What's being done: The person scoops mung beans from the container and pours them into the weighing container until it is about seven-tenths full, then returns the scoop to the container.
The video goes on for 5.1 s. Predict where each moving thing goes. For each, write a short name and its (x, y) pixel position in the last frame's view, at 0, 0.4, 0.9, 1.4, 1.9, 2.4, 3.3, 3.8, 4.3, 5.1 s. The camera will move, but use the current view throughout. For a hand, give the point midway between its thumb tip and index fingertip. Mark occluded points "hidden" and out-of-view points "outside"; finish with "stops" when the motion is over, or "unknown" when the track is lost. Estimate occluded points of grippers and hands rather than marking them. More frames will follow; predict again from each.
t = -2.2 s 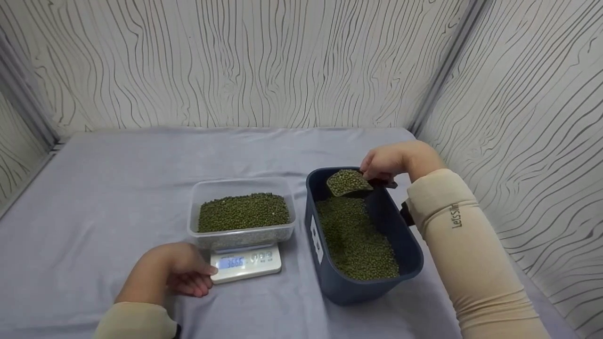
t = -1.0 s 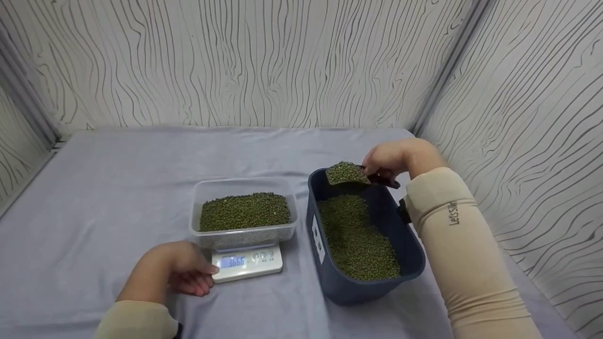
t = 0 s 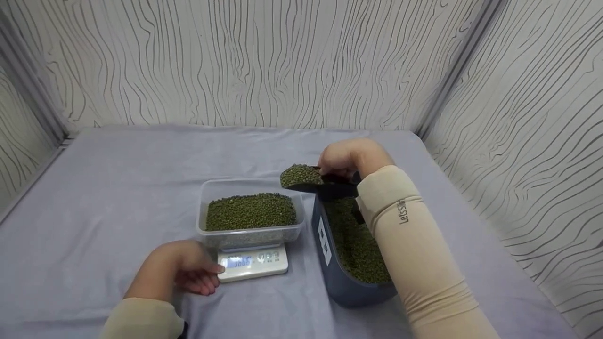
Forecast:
black plastic scoop: (311, 181) (301, 183) (297, 184) (299, 180) (299, 182) (302, 181) (344, 182) (352, 203) (345, 214) (345, 231)
right hand: (332, 181) (328, 181) (319, 178) (317, 173) (319, 173) (330, 177) (371, 175) (371, 187) (359, 199) (347, 221)

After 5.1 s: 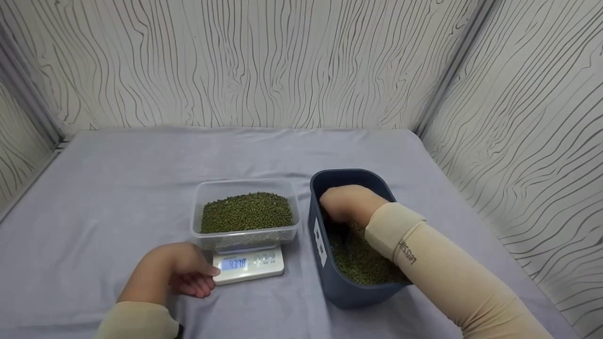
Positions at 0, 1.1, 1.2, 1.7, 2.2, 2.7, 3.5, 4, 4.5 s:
black plastic scoop: (341, 232) (347, 257) (347, 257) (349, 254) (352, 244) (352, 224) (351, 205) (353, 187) (360, 184)
right hand: (343, 221) (351, 251) (351, 252) (355, 247) (365, 226) (372, 209) (374, 197) (377, 187) (383, 188)

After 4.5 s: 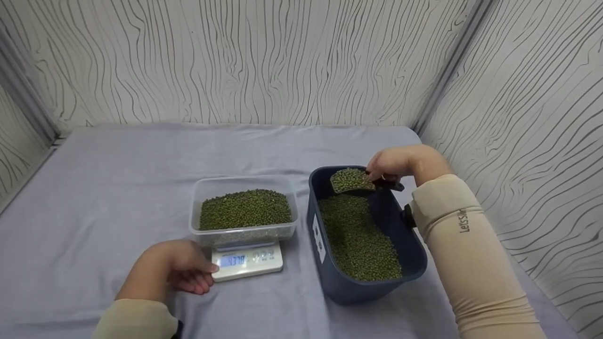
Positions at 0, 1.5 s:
black plastic scoop: (359, 181) (339, 172)
right hand: (382, 184) (363, 174)

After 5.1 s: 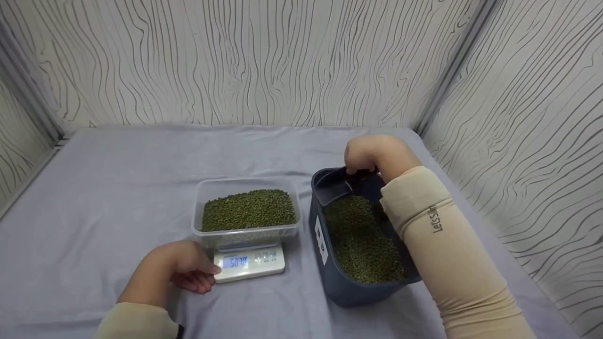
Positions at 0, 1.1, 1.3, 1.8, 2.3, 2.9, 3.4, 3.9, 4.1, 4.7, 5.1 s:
black plastic scoop: (336, 186) (357, 212) (354, 214) (351, 224) (347, 229) (346, 242) (347, 235) (350, 224) (351, 221) (353, 214) (356, 203)
right hand: (361, 176) (366, 201) (361, 206) (355, 218) (350, 231) (354, 236) (362, 222) (369, 211) (369, 209) (373, 204) (378, 197)

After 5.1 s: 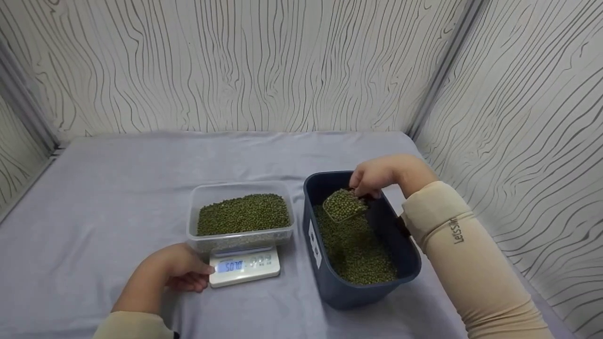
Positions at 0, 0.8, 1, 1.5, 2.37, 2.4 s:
black plastic scoop: (348, 204) (349, 190) (349, 189) (350, 188) (342, 185) (340, 185)
right hand: (369, 198) (372, 193) (371, 193) (371, 192) (365, 186) (363, 186)

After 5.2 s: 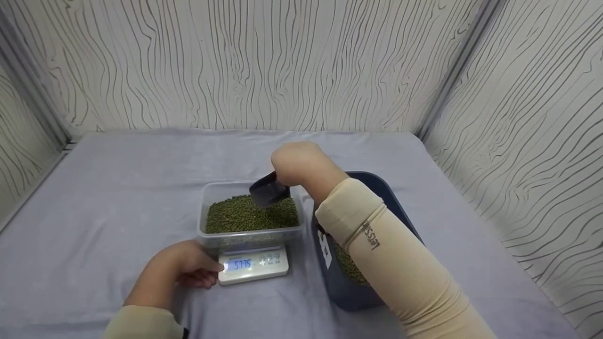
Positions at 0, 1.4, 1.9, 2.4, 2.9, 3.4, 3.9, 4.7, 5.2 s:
black plastic scoop: (270, 190) (353, 192) (363, 215) (356, 228) (355, 240) (351, 251) (352, 255) (357, 243) (356, 220)
right hand: (294, 184) (374, 182) (376, 198) (361, 223) (366, 238) (362, 247) (360, 249) (372, 224) (379, 209)

